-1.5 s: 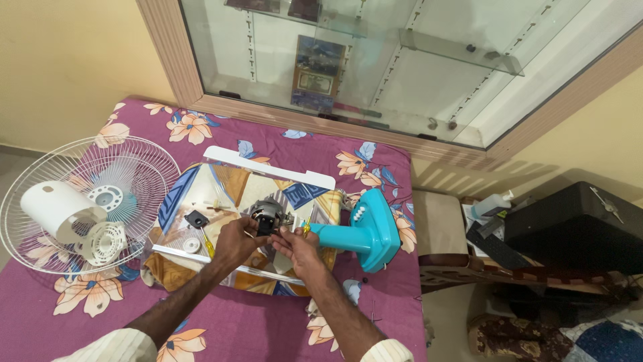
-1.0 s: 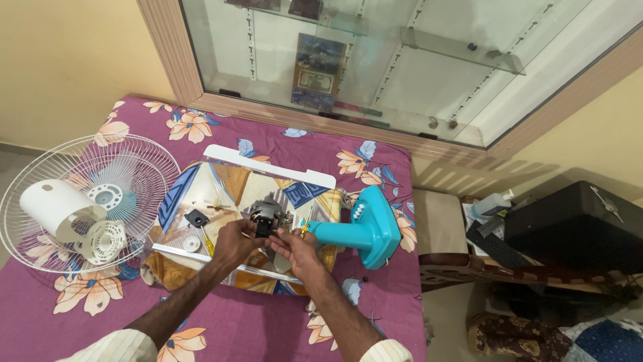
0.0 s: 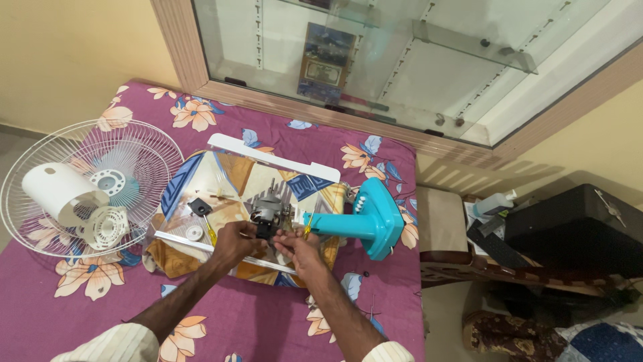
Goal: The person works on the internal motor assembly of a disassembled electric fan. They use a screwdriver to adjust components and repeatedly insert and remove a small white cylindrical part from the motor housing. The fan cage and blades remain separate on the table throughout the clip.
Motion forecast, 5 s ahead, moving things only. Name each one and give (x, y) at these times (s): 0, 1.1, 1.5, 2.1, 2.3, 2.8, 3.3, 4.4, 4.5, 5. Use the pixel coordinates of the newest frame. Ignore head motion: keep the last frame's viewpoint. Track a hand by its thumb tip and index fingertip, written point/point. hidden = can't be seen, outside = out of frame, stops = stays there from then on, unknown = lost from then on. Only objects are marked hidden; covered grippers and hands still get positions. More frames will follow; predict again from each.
metal fan motor with black gearbox: (266, 215) (277, 223) stops
yellow-handled screwdriver: (307, 228) (312, 233) (313, 235) (313, 249) (314, 252) (312, 254) (305, 260) (269, 252) stops
left hand: (263, 243)/(258, 235) (246, 246)/(244, 234) (246, 254)/(243, 248) (238, 306)/(242, 254) (241, 314)/(246, 258) (235, 324)/(241, 279) (248, 330)/(252, 295) (204, 277)/(211, 241) (201, 263)/(211, 240) (215, 243)/(211, 230)
right hand: (284, 239)/(296, 234) (288, 246)/(301, 242) (289, 250)/(300, 246) (293, 261)/(303, 261) (291, 265)/(292, 265) (293, 269)/(298, 267) (291, 277)/(295, 274) (250, 261)/(257, 260) stops

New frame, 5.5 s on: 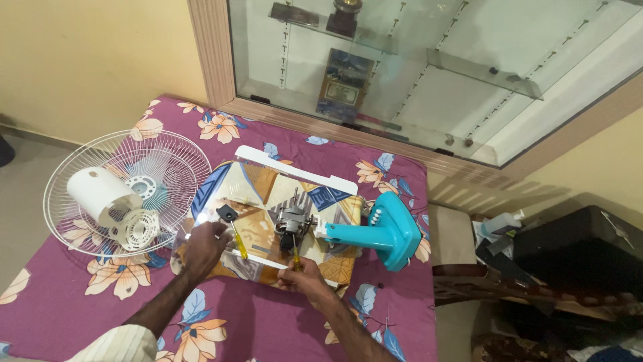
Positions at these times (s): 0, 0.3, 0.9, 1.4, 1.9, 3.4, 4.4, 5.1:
yellow-handled screwdriver: (296, 260) (313, 258) (320, 262) (310, 253) (313, 250) (303, 238) stops
small white plastic gear: (225, 235) (281, 248) (319, 268) (312, 257) (311, 246) (303, 234) (296, 238) (297, 235)
left hand: (232, 233)/(227, 227) (274, 245)/(269, 240) (302, 266)/(292, 255) (295, 260)/(290, 248) (282, 244)/(270, 237) (277, 235)/(273, 235) (274, 242)/(270, 243) (272, 236)/(270, 238)
right hand: (281, 273)/(289, 270) (294, 263)/(302, 266) (306, 266)/(302, 262) (299, 255)/(292, 255) (302, 248)/(297, 247) (296, 243)/(292, 243) stops

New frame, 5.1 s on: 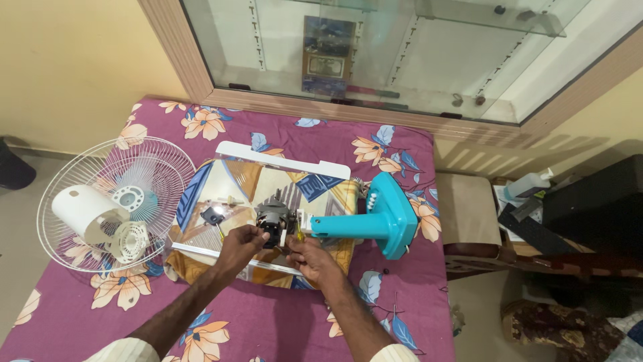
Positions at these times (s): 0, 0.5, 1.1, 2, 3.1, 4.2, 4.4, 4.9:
yellow-handled screwdriver: (299, 233) (299, 237) (300, 242) (299, 239) (310, 259) (346, 246) (371, 248) (373, 244)
small white plastic gear: (282, 237) (283, 241) (285, 246) (282, 245) (294, 270) (272, 257) (267, 254) hidden
left hand: (266, 236)/(266, 237) (267, 241)/(264, 243) (268, 243)/(264, 245) (267, 235)/(266, 239) (267, 243)/(266, 248) (278, 255)/(283, 254) (276, 253)/(276, 248) (255, 251)/(259, 244)
right hand: (290, 237)/(288, 241) (290, 241)/(284, 244) (291, 249)/(286, 249) (286, 247)/(286, 246) (297, 266)/(300, 265) (333, 240)/(329, 251) (349, 231)/(352, 234) (353, 224)/(358, 226)

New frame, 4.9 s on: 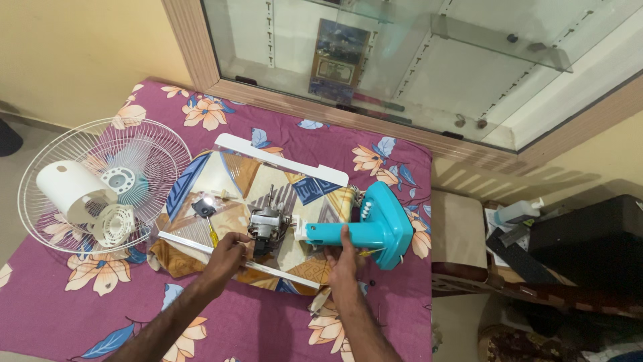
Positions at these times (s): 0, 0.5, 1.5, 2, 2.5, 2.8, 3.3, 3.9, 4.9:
metal fan motor with black gearbox: (265, 227) (271, 226) (255, 221) (250, 234) stops
turquoise fan base: (376, 230) (385, 233) (395, 234) (396, 233) (381, 198) (369, 199) stops
yellow-handled screwdriver: (362, 253) (374, 257) (387, 257) (385, 259) (373, 228) (356, 225) (355, 216) (353, 228) (286, 251)
left hand: (242, 247)/(247, 241) (283, 245)/(259, 261) (247, 231)/(254, 256) (240, 247)/(253, 270) (236, 249)/(246, 267) (239, 250)/(250, 270) (239, 251)/(257, 271) (243, 251)/(253, 266) (226, 250)/(247, 250)
right hand: (343, 231)/(348, 234) (349, 233)/(361, 238) (361, 237)/(374, 245) (363, 242)/(378, 238) (347, 218)/(359, 214) (333, 211)/(347, 210) (334, 206)/(342, 218) (329, 227)/(340, 229) (264, 257)/(276, 258)

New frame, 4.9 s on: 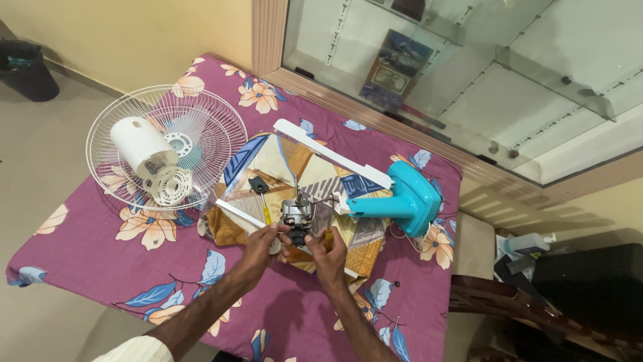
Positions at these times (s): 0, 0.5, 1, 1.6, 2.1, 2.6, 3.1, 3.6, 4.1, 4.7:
yellow-handled screwdriver: (329, 237) (316, 255) (320, 259) (327, 236) (324, 233) (332, 240) (331, 240) (324, 235) (330, 234) (316, 230)
small white plastic gear: (275, 245) (292, 253) (300, 265) (310, 236) (306, 235) (314, 240) (314, 241) (305, 237) (311, 235) (297, 233)
left hand: (272, 226)/(289, 230) (287, 222)/(309, 236) (291, 234)/(310, 246) (289, 247)/(283, 237) (291, 249)/(288, 243) (294, 243)/(292, 242) stops
right hand: (308, 239)/(318, 242) (297, 252)/(296, 242) (300, 265)/(305, 254) (310, 237)/(311, 228) (308, 236)/(307, 228) (321, 244)/(314, 240) (319, 245)/(314, 240) (308, 235)/(304, 232) (314, 234)/(312, 230) (302, 232)/(302, 228)

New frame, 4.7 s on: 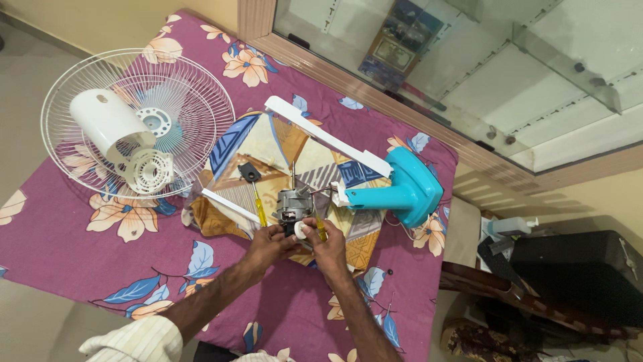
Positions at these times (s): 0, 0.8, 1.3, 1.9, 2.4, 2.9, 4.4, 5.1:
yellow-handled screwdriver: (320, 226) (304, 229) (306, 236) (304, 232) (304, 234) (318, 228) (331, 220) (332, 224)
small white plastic gear: (300, 229) (296, 233) (294, 234) (294, 237) (298, 234) (302, 232) (315, 228) (317, 229)
left hand: (295, 236)/(293, 232) (290, 226)/(298, 236) (287, 222)/(293, 232) (291, 227)/(293, 234) (287, 235)/(293, 234) (295, 230)/(297, 234) (281, 224)/(282, 231) (297, 236)/(299, 237)
right hand: (305, 229)/(305, 224) (309, 240)/(305, 222) (299, 234)/(301, 224) (301, 232)/(303, 226) (299, 236)/(296, 227) (308, 226)/(309, 218) (322, 229)/(320, 227) (322, 235)/(314, 224)

